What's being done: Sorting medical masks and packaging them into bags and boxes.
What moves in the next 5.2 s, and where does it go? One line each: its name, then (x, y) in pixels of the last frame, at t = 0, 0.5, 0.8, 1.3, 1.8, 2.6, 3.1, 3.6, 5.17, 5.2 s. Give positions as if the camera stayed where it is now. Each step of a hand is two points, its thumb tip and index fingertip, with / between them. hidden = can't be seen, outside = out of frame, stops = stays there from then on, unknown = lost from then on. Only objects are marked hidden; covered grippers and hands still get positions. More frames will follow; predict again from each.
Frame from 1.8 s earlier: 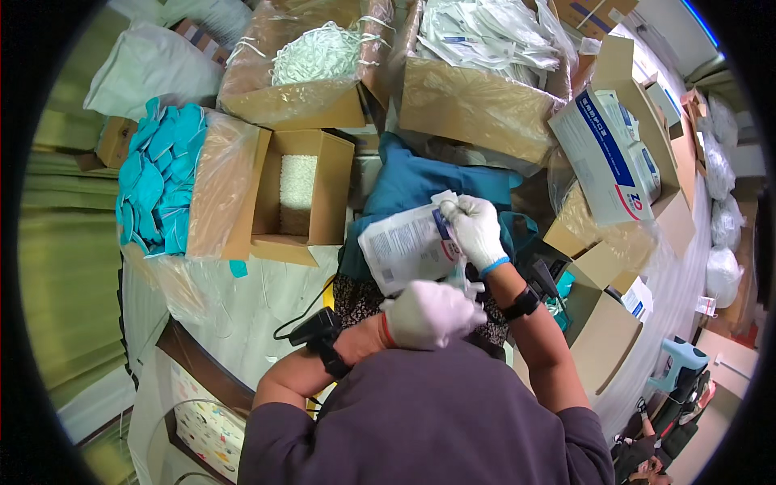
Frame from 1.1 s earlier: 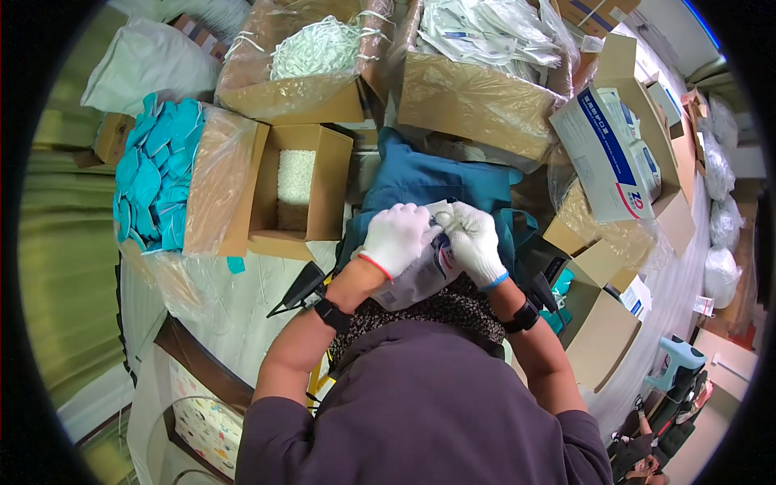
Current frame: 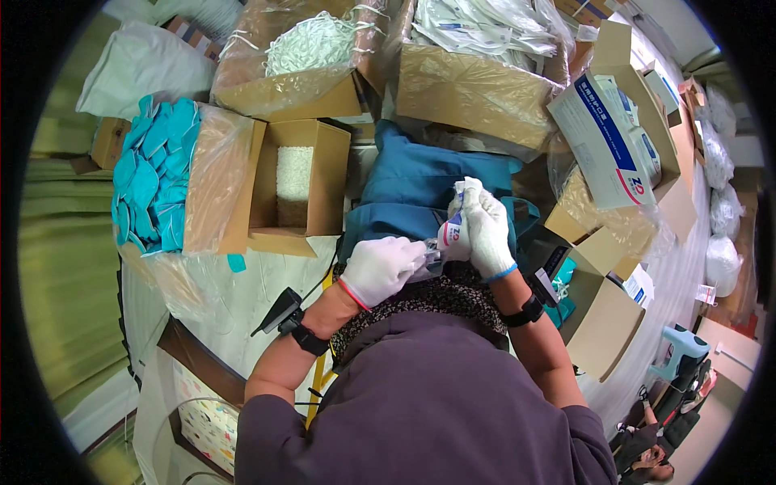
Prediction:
stack of white mask pouches: (436, 249) (441, 274) (457, 244) (580, 284) (591, 303) (604, 306) (601, 309) (624, 258) (473, 54) (473, 56)
left hand: (420, 265)/(422, 247) (434, 219)/(433, 225) (457, 207)/(460, 221) (540, 235)/(540, 268) (500, 224)/(504, 247) (494, 237)/(495, 252) (498, 240)/(500, 254) (533, 311)/(543, 253) (405, 212)/(410, 207) (404, 211)/(409, 207)
right hand: (470, 185)/(456, 188) (522, 188)/(508, 202) (491, 306)/(498, 232) (613, 306)/(617, 295) (620, 323)/(618, 314) (633, 331)/(631, 328) (635, 336)/(633, 336) (607, 297)/(604, 298) (463, 76)/(468, 76) (463, 77)/(467, 78)

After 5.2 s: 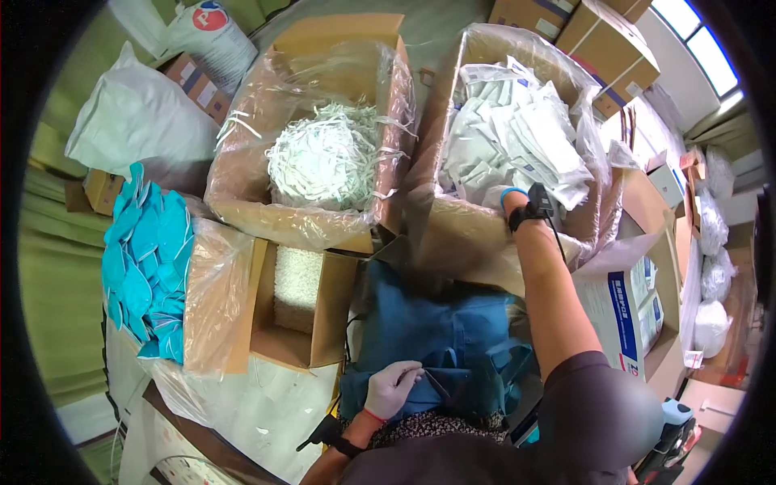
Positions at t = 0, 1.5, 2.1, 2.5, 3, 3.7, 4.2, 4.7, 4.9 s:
stack of white mask pouches: hidden hidden (654, 324) (655, 306) (684, 338) (473, 404) (701, 394) (525, 312) (497, 332)
left hand: (414, 370)/(418, 364) (422, 362)/(428, 357) (421, 361)/(427, 356) (421, 361)/(428, 356) (435, 367)/(431, 345) (473, 403)/(482, 373) (338, 317)/(352, 290) (372, 328)/(386, 320) (391, 350)/(385, 327)
right hand: (484, 196)/(487, 193) (620, 284)/(620, 294) (660, 308)/(664, 304) (673, 305)/(675, 308) (702, 349)/(697, 347) (510, 405)/(517, 384) (632, 349)/(623, 352) (569, 325)/(575, 333) (535, 337)/(539, 337)

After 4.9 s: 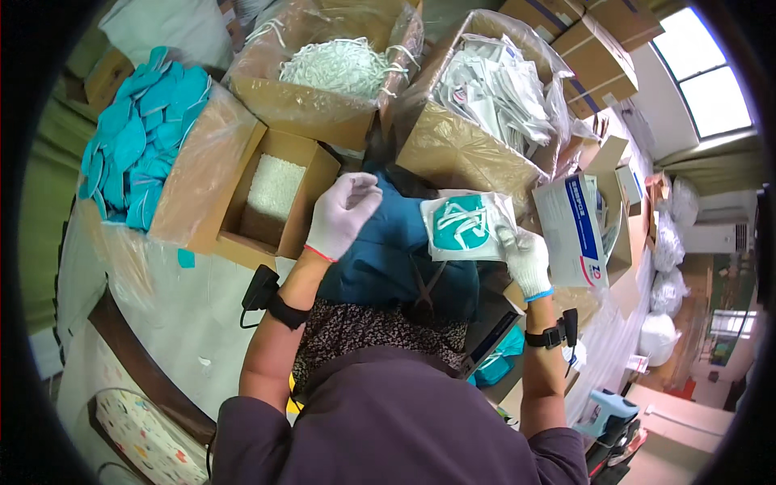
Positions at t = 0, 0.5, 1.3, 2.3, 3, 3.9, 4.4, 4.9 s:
stack of white mask pouches: (467, 227) (413, 267) (396, 293) (392, 291) (391, 291) (395, 291) (361, 280) (361, 271)
left hand: (381, 196)/(378, 179) (440, 257)/(445, 237) (392, 300)/(383, 274) (384, 285)/(392, 267) (378, 282)/(377, 278) (384, 288)/(383, 270) (361, 249)/(358, 249) (357, 234)/(362, 234)
right hand: (502, 230)/(504, 239) (447, 262)/(449, 256) (416, 275)/(409, 275) (428, 283)/(433, 280) (421, 278)/(423, 268) (427, 271)/(424, 267) (449, 282)/(451, 277) (418, 306)/(427, 283)

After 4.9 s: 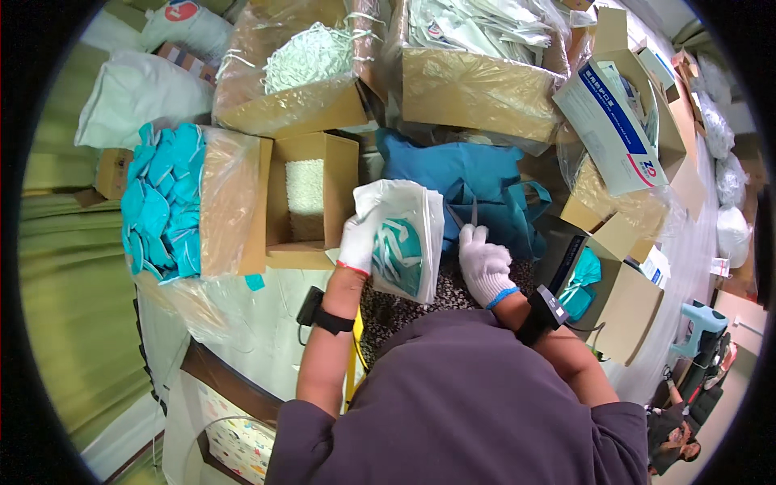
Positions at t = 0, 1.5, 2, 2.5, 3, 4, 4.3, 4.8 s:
stack of white mask pouches: (400, 240) (410, 250) (406, 242) (417, 253) (416, 258) (413, 242) (421, 251) (447, 229)
dark metal scissors: (468, 230) (478, 279) (483, 264) (485, 271) (487, 277) (477, 229) hidden hidden
left hand: (382, 205)/(389, 203) (390, 218)/(397, 217) (387, 208)/(393, 205) (419, 220)/(420, 213) (421, 222)/(428, 212) (394, 199)/(404, 198) (417, 201)/(435, 205) (455, 200)/(454, 191)
right hand: (474, 256)/(476, 229) (485, 308)/(480, 288) (493, 299)/(487, 277) (486, 299)/(478, 280) (487, 305)/(484, 290) (481, 253)/(491, 241) (484, 247)/(486, 205) (470, 193)/(462, 190)

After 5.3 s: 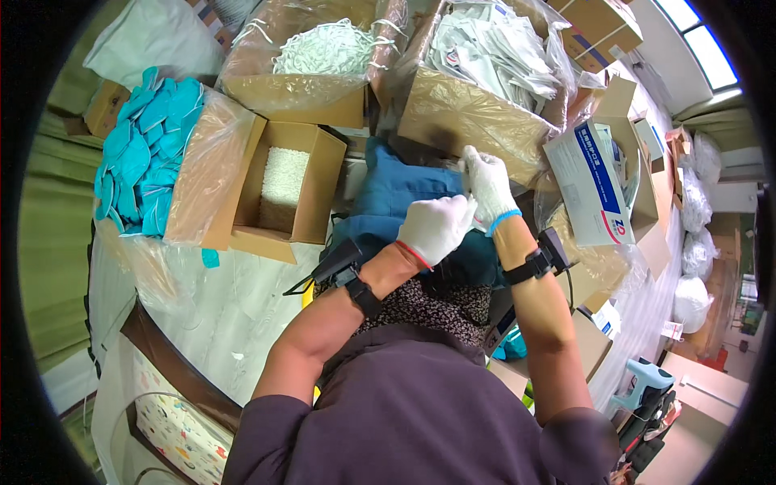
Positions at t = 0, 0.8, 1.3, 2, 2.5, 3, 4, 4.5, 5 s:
stack of white mask pouches: (463, 200) (476, 225) (585, 314) (548, 343) (583, 327) (466, 214) (504, 62) stops
left hand: (471, 210)/(458, 215) (451, 185)/(463, 202) (466, 241)/(462, 253) (442, 244)/(437, 257) (465, 279)/(466, 273) (462, 213)/(467, 200) (379, 199)/(379, 199) (385, 210)/(386, 210) (393, 212)/(394, 214)
right hand: (467, 148)/(463, 167) (525, 266)/(497, 264) (596, 342)/(590, 349) (562, 357)/(562, 366) (604, 359)/(602, 357) (500, 245)/(499, 244) (617, 157)/(615, 137) (619, 156)/(613, 143) (606, 150)/(599, 137)

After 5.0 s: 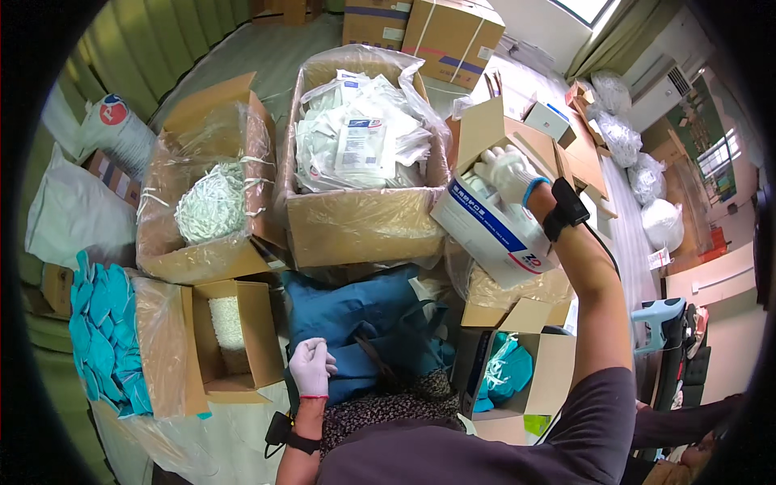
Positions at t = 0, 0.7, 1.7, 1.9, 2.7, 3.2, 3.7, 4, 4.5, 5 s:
stack of white mask pouches: (487, 184) (559, 172) (354, 349) (353, 348) (585, 227) (345, 355) (338, 362) (335, 358) (334, 368) (341, 362)
left hand: (321, 342)/(323, 342) (331, 345)/(320, 330) (342, 360)/(316, 338) (340, 358)/(321, 337) (272, 335)/(285, 329) (336, 365)/(316, 332) (317, 357)/(312, 348) (315, 357)/(309, 344) (317, 361)/(316, 344) (315, 366)/(318, 355)
right hand: (495, 179)/(483, 171) (563, 205)/(566, 187) (390, 353)/(392, 338) (387, 346)/(390, 337) (444, 271)/(445, 275) (365, 354)/(364, 342) (367, 360)/(363, 348) (363, 369)/(362, 366) (337, 373)/(339, 364) (367, 354)/(373, 349)

